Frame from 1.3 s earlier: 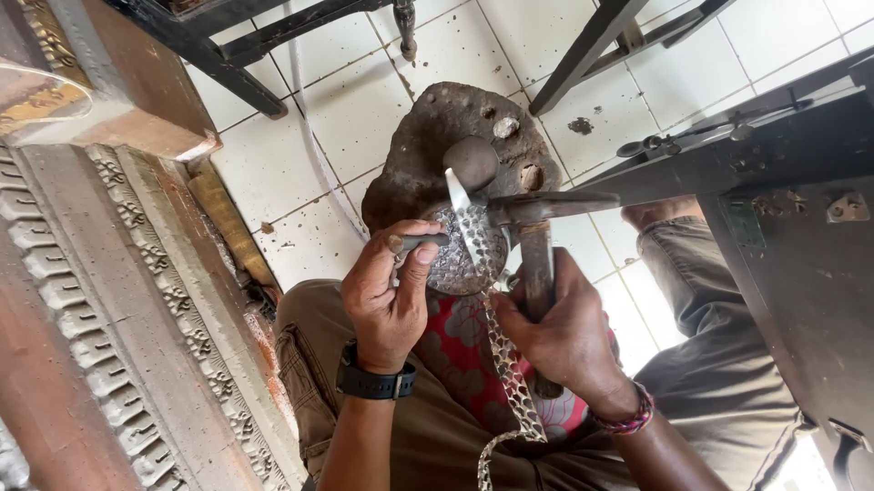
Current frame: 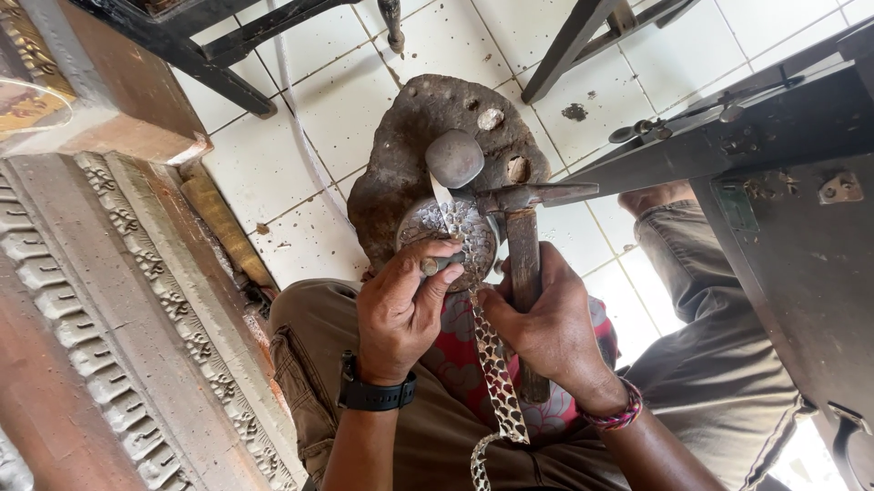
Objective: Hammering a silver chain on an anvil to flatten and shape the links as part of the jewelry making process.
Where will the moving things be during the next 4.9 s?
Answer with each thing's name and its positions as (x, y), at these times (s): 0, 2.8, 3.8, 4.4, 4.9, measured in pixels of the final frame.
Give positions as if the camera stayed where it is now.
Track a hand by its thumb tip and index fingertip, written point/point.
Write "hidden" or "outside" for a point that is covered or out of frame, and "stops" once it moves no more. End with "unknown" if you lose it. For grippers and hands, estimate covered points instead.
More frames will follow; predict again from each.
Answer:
hammer with wooden handle: (523, 243) (498, 331) (521, 237) stops
small steel punch: (440, 262) (454, 293) (427, 252) (422, 252) (432, 258)
perforated silver chain strip: (492, 355) (464, 419) (477, 353) stops
left hand: (458, 266)/(454, 251) (458, 287)/(461, 276) (437, 252)/(437, 233) (434, 254)/(428, 237) (452, 260)/(446, 243)
right hand: (490, 294)/(507, 271) (507, 373)/(495, 322) (484, 277)/(509, 259) stops

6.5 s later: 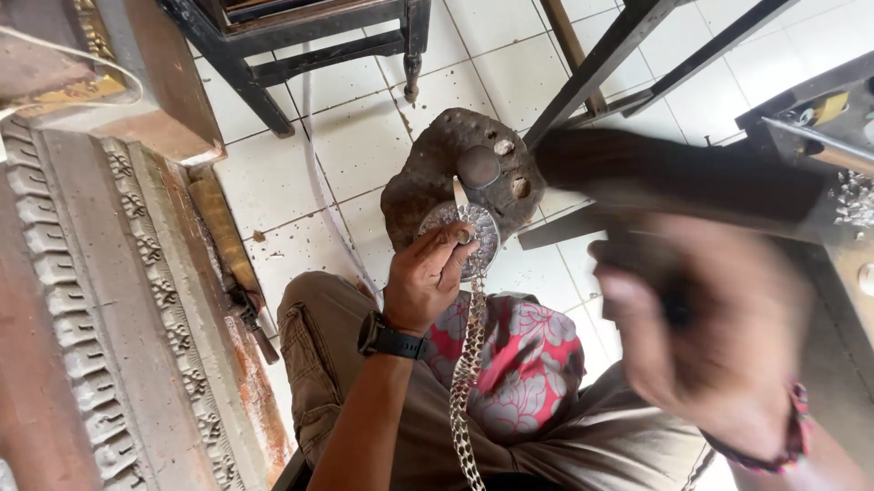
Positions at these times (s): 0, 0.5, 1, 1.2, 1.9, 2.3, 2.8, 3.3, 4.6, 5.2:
hammer with wooden handle: (669, 211) (716, 290) (487, 270) (611, 297) (562, 296) (529, 248) (513, 238) (536, 227) (561, 151) (540, 185)
small steel punch: (464, 237) (460, 240) (460, 244) (461, 246) (469, 252) (464, 243) (390, 240) (418, 248) (449, 266) (560, 315)
perforated silver chain strip: (471, 348) (458, 355) (449, 355) (446, 359) (442, 365) (453, 348) (459, 338) (500, 336) (507, 334) (617, 387)
left hand: (472, 247)/(470, 230) (466, 251)/(465, 232) (456, 259)/(461, 237) (468, 252)/(467, 236) (467, 258)/(470, 239) (474, 247)/(472, 240) (387, 243)/(401, 244) (496, 277)/(444, 249) (502, 249)/(466, 279) (621, 308)/(566, 329)
right hand: (583, 288)/(590, 247) (606, 305)/(596, 281) (531, 315)/(493, 270) (535, 319)/(511, 285) (534, 322)/(534, 278) (487, 282)/(522, 272) (480, 278)/(503, 262) (497, 281)/(517, 256) (541, 184)/(564, 137) (537, 225)/(538, 181)

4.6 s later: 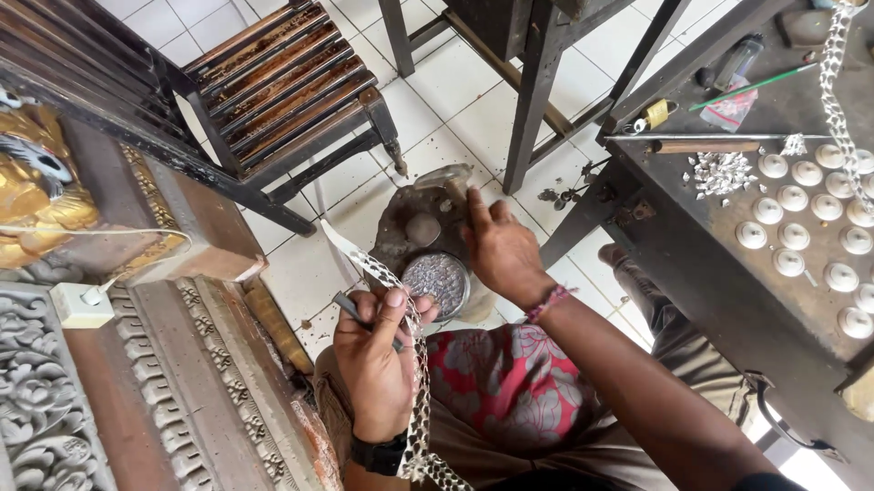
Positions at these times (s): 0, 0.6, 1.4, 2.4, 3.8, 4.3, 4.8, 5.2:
hammer with wooden handle: (464, 205) (460, 231) (469, 237) stops
small steel punch: (363, 318) (427, 333) (470, 345) (446, 370) (458, 387) (467, 387) (496, 369) (501, 363)
perforated silver chain strip: (417, 355) (480, 374) (572, 367) (526, 362) (539, 355) (549, 345) (575, 345) (564, 339)
left hand: (399, 297)/(379, 323) (469, 318)/(436, 342) (536, 359)/(499, 375) (511, 361)/(466, 385) (529, 371)/(483, 403) (535, 370)/(491, 404) (564, 363)/(519, 390) (561, 351)/(520, 380)
right hand: (463, 231)/(472, 190) (475, 261)/(466, 227) (566, 303)/(564, 274) (547, 353)/(573, 312) (561, 351)/(587, 325) (583, 350)/(602, 342) (600, 350)/(621, 339) (617, 332)/(630, 325)

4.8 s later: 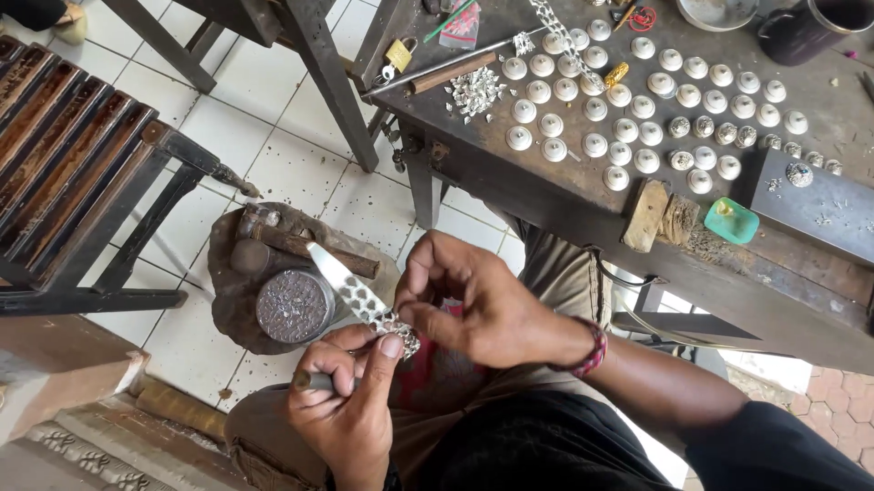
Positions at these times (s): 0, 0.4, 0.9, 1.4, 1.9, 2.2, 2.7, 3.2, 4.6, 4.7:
small steel punch: (325, 382) (334, 371) (323, 374) (312, 378) (289, 382) (266, 384) (261, 362) (221, 353) (229, 313) (232, 309)
perforated silver chain strip: (388, 322) (389, 316) (387, 321) (372, 322) (364, 342) (377, 335) (370, 355) (373, 346) (352, 334) (352, 334)
left hand: (390, 342)/(359, 389) (390, 329)/(362, 377) (385, 332)/(356, 381) (369, 340)/(344, 385) (355, 360)/(316, 399) (317, 352)/(294, 392) (303, 324)/(288, 375) (209, 352)/(228, 332) (220, 315)/(225, 302) (229, 312)/(227, 299)
right hand: (409, 316)/(414, 300) (423, 290)/(423, 280) (494, 90)/(496, 70) (412, 255)/(406, 260) (385, 363)/(371, 382) (359, 325)/(365, 336) (350, 339)/(349, 342) (345, 321)/(342, 308) (320, 307)/(319, 303) (321, 306)/(319, 303)

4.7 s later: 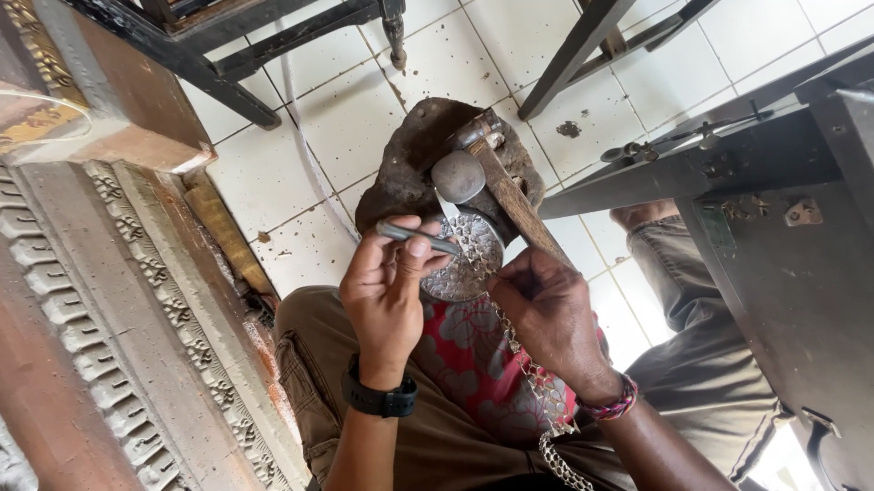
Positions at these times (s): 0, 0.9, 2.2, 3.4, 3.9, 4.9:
small steel punch: (419, 239) (446, 249) (465, 262) (469, 264) (470, 265) (479, 269)
perforated silver chain strip: (515, 345) (519, 353) (525, 358) (527, 363) (525, 361) (526, 377)
left hand: (417, 242)/(418, 221) (459, 255)/(457, 238) (476, 271)/(472, 253) (480, 270)/(476, 253) (483, 270)/(478, 255) (493, 272)/(490, 259)
right hand: (493, 286)/(495, 282) (493, 286)/(495, 282) (513, 301)/(517, 302) (509, 297)/(512, 297) (507, 296)/(510, 296) (522, 238)/(524, 174)

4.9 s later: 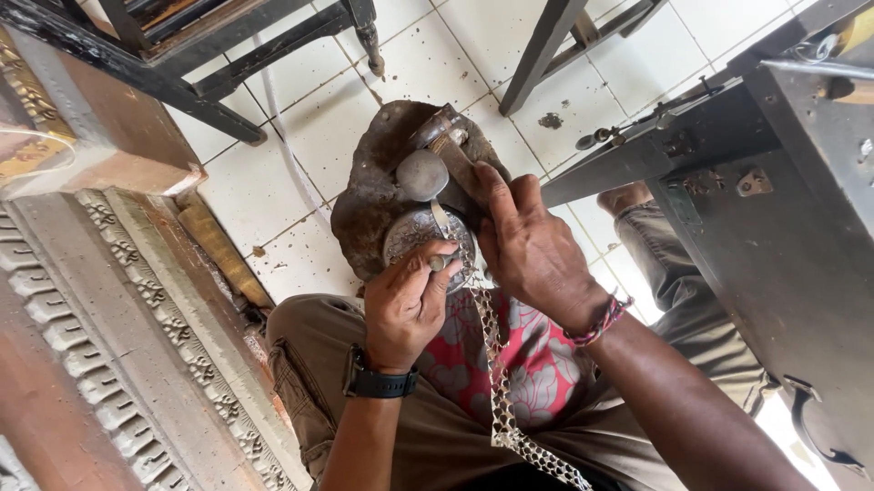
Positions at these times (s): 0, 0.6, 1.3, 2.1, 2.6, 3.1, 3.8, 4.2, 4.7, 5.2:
hammer with wooden handle: (464, 175) (620, 211) (644, 294) (752, 422) (596, 409) (498, 304) (538, 245) (514, 229) stops
small steel punch: (442, 261) (441, 261) (441, 260) (450, 266) (451, 269) (451, 269) (449, 270) (439, 262) (414, 239) (405, 239)
perforated silver chain strip: (494, 361) (492, 375) (491, 376) (500, 399) (496, 396) (494, 394) (498, 394) (495, 360) (488, 345) (491, 346)
left hand: (457, 263)/(452, 250) (453, 266)/(447, 252) (454, 265)/(445, 249) (450, 275)/(451, 254) (455, 275)/(453, 256) (449, 274)/(451, 255) (459, 271)/(456, 259) (449, 263)/(450, 251) (424, 243)/(419, 229) (411, 242)/(408, 226)
right hand: (486, 228)/(481, 165) (595, 290)/(625, 234) (608, 348)/(684, 300) (658, 373)/(630, 357) (637, 428)/(646, 447) (508, 370)/(482, 303) (503, 297)/(538, 279) (478, 274)/(506, 259) (478, 269)/(501, 252) (477, 270)/(502, 250)

